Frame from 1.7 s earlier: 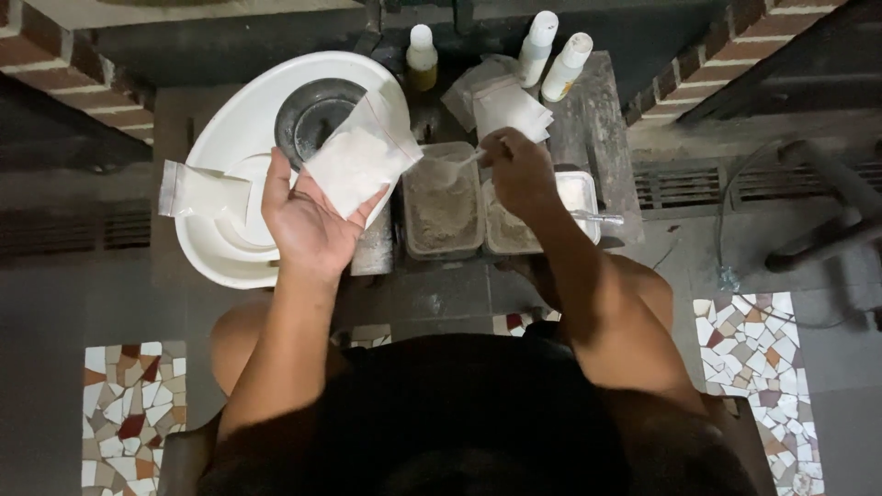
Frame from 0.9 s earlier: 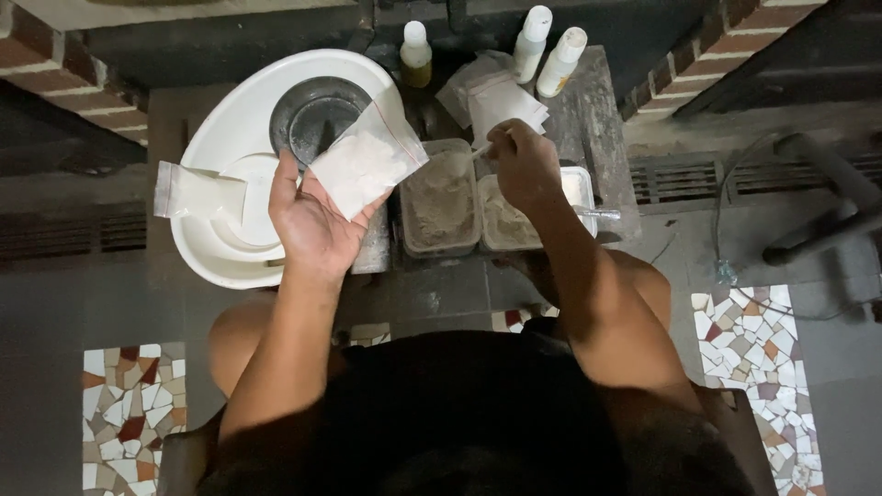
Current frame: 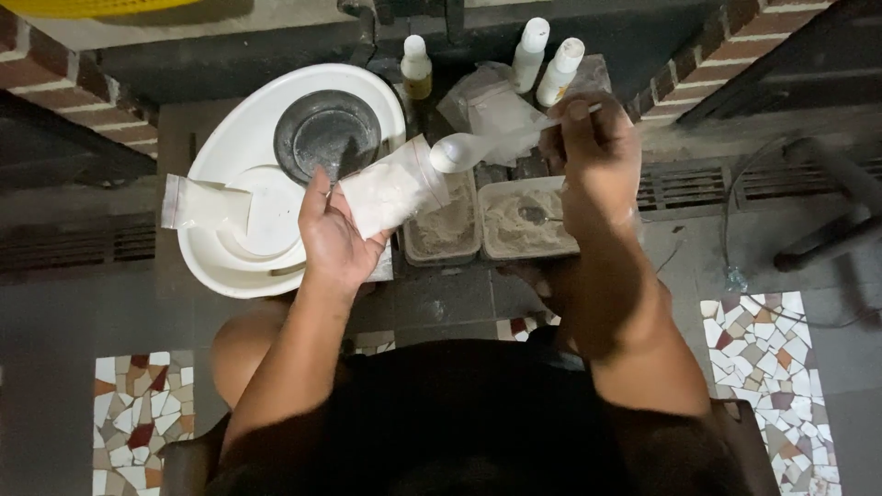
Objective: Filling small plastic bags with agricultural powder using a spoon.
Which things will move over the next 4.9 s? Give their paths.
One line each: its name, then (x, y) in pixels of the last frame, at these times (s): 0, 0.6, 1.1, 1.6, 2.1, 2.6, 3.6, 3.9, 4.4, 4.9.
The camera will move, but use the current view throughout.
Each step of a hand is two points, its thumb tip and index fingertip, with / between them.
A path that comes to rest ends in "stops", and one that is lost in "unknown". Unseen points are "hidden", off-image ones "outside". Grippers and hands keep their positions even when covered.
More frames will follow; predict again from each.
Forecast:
small clear zip bag of white powder: (391, 187) (413, 192) (408, 189) (379, 176) (357, 166) (362, 170) (370, 173) (387, 182) (400, 187) (397, 190)
translucent white plastic spoon: (513, 132) (476, 157) (491, 154) (530, 125) (467, 166) (467, 164) (493, 145) (527, 125) (502, 138) (479, 158)
left hand: (320, 167)/(368, 154) (338, 171)/(405, 168) (332, 173)/(397, 165) (294, 173)/(367, 153) (270, 168)/(339, 149) (271, 170)/(342, 150) (277, 169)/(351, 153) (300, 171)/(371, 149) (317, 176)/(375, 155) (307, 170)/(380, 157)
right hand: (573, 103)/(561, 123) (515, 139)/(505, 143) (544, 131)/(520, 138) (600, 105)/(586, 117) (489, 153)/(477, 150) (487, 150)/(479, 153) (540, 117)/(522, 124) (590, 88)/(571, 107) (554, 104)/(540, 119) (531, 128)/(506, 138)

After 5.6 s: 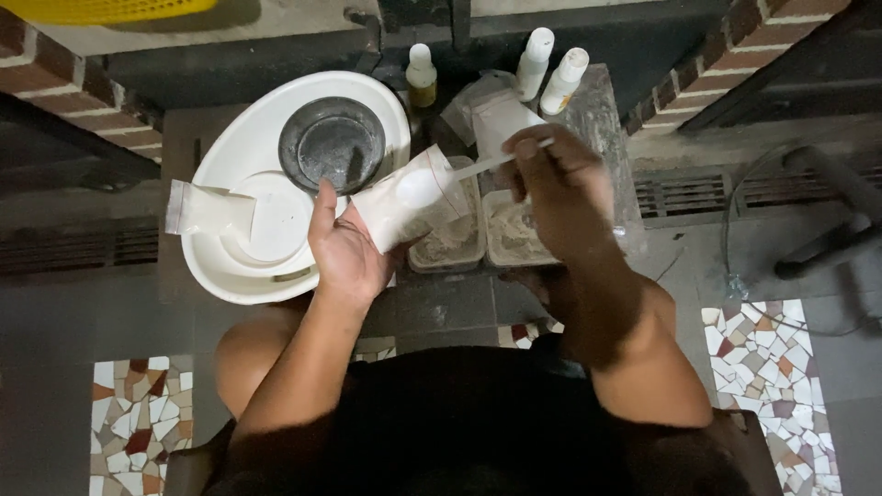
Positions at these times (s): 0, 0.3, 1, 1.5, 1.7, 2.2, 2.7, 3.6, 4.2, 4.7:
small clear zip bag of white powder: (407, 197) (406, 196) (360, 173) (366, 177) (368, 178) (370, 178) (366, 178) (366, 177) (375, 182) (390, 191)
translucent white plastic spoon: (474, 168) (475, 163) (482, 156) (469, 171) (469, 165) (470, 167) (469, 167) (466, 170) (519, 131) (511, 139)
left hand: (318, 175)/(389, 165) (317, 174)/(390, 163) (268, 173)/(340, 154) (273, 171)/(346, 154) (275, 171)/(346, 153) (275, 172)/(346, 153) (272, 172)/(345, 151) (273, 176)/(344, 155) (287, 176)/(359, 148) (301, 178)/(372, 152)
right hand: (528, 136)/(509, 149) (520, 135)/(500, 140) (530, 140)/(510, 143) (485, 154)/(479, 157) (485, 150)/(481, 150) (484, 148)/(477, 154) (482, 154)/(477, 156) (483, 151)/(478, 156) (573, 106)/(561, 137) (572, 106)/(554, 119)

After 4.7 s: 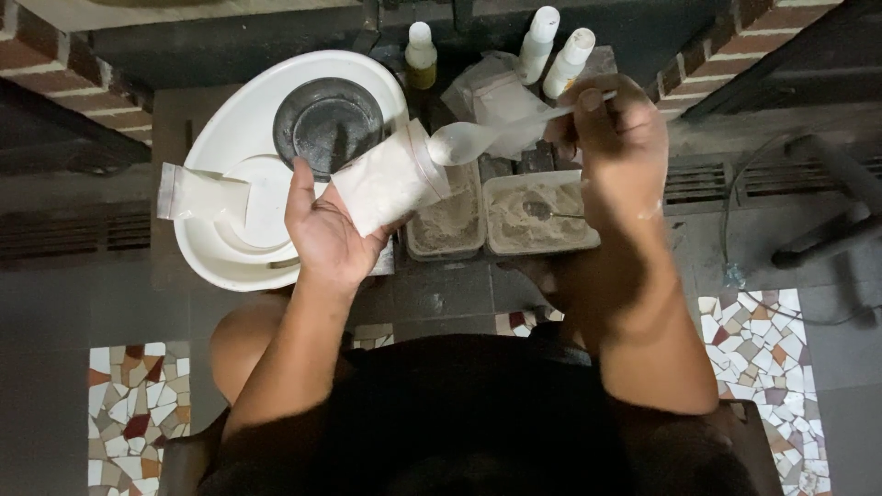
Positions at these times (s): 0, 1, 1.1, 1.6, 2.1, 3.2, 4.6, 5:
small clear zip bag of white powder: (390, 178) (407, 184) (405, 182) (384, 174) (393, 176) (429, 176) (388, 150) (386, 149)
translucent white plastic spoon: (517, 124) (504, 148) (514, 143) (467, 166) hidden hidden (463, 170) (456, 161)
left hand: (298, 163)/(372, 136) (323, 166)/(393, 145) (318, 165)/(384, 143) (289, 164)/(365, 147) (297, 162)/(368, 144) (379, 171)/(439, 178) (324, 158)/(370, 140) (318, 160)/(363, 141)
right hand: (582, 91)/(563, 104) (555, 124)/(540, 136) (574, 122)/(559, 127) (487, 153)/(474, 165) (442, 177)/(442, 151) (454, 177)/(449, 178) (480, 163)/(494, 126) (461, 156)/(461, 149)

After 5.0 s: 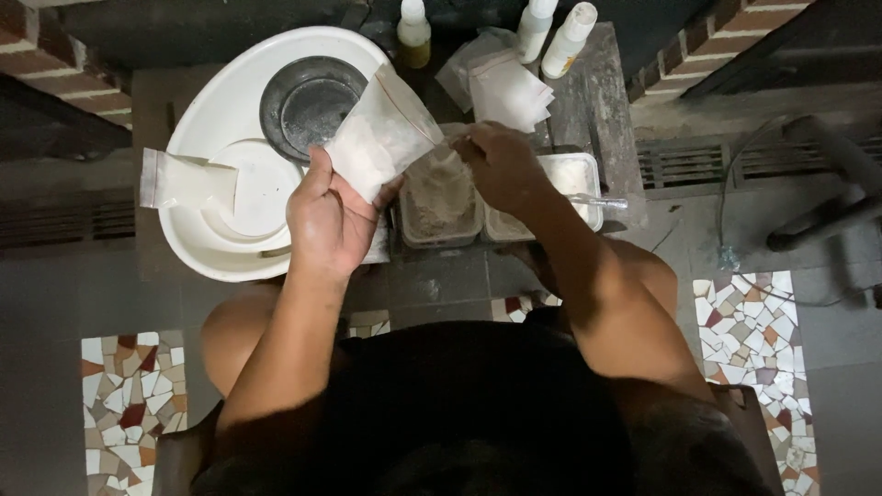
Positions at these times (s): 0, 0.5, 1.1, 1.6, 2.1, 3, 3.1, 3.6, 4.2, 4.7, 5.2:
small clear zip bag of white powder: (380, 134) (361, 130) stops
translucent white plastic spoon: (453, 146) (438, 130) (441, 144) (459, 139) (466, 134) (459, 150) (466, 148) (440, 148) (440, 171) (440, 185) (457, 146)
right hand: (458, 140)/(457, 133) (454, 132)/(440, 125) (449, 143)/(453, 149) (469, 131)/(467, 125) (475, 136)/(474, 128) (462, 156)/(480, 174) (465, 148)/(484, 162) (442, 157)/(460, 175) (436, 177)/(447, 186) (458, 173)/(452, 180) (463, 143)/(467, 145)

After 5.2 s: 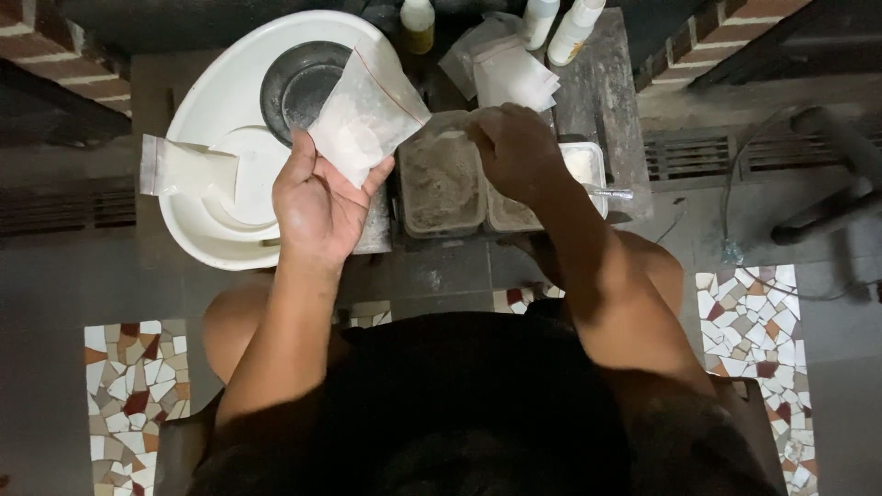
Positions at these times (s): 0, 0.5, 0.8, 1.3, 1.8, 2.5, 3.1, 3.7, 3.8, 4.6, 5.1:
small clear zip bag of white powder: (365, 117) (366, 116) (367, 116) (367, 115) (368, 116) (368, 115) (368, 115) (368, 116) (369, 116) (370, 124) (377, 134)
translucent white plastic spoon: (460, 134) (443, 143) (441, 142) (442, 143) (464, 129) (463, 132) (465, 139) (458, 131) (463, 130) (477, 139) (515, 114)
right hand: (466, 131)/(470, 133) (452, 140)/(462, 147) (450, 143)/(462, 157) (440, 150)/(445, 158) (471, 126)/(479, 130) (468, 130)/(480, 142) (462, 133)/(478, 138) (457, 137)/(481, 153) (464, 134)/(485, 149) (485, 112)/(491, 125) (560, 83)/(549, 90)

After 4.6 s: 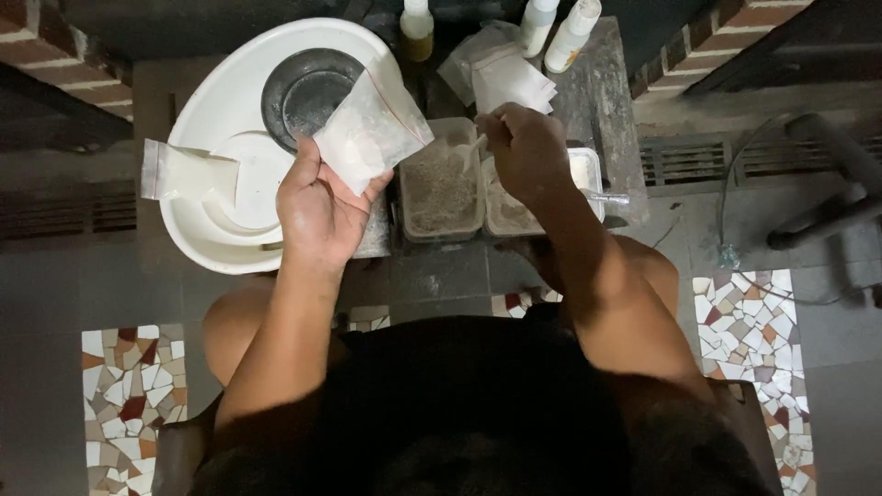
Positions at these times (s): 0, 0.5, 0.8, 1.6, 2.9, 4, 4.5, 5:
small clear zip bag of white powder: (371, 130) (377, 140) (388, 148) (406, 162) (364, 146) (366, 154) (368, 154) (374, 149)
translucent white plastic spoon: (475, 145) (513, 120) (551, 105) (523, 117) (460, 148) (477, 136) (478, 140) (517, 109)
left hand: (300, 135)/(348, 119) (309, 136)/(350, 121) (321, 137)/(359, 128) (346, 143)/(388, 140) (312, 139)/(356, 132) (318, 146)/(356, 122) (319, 146)/(359, 125) (319, 148)/(363, 129)
right hand: (483, 118)/(490, 131) (557, 90)/(546, 97) (632, 46)/(603, 86) (585, 74)/(561, 100) (476, 127)/(477, 136) (487, 122)/(486, 132) (492, 118)/(489, 132) (568, 88)/(546, 92)

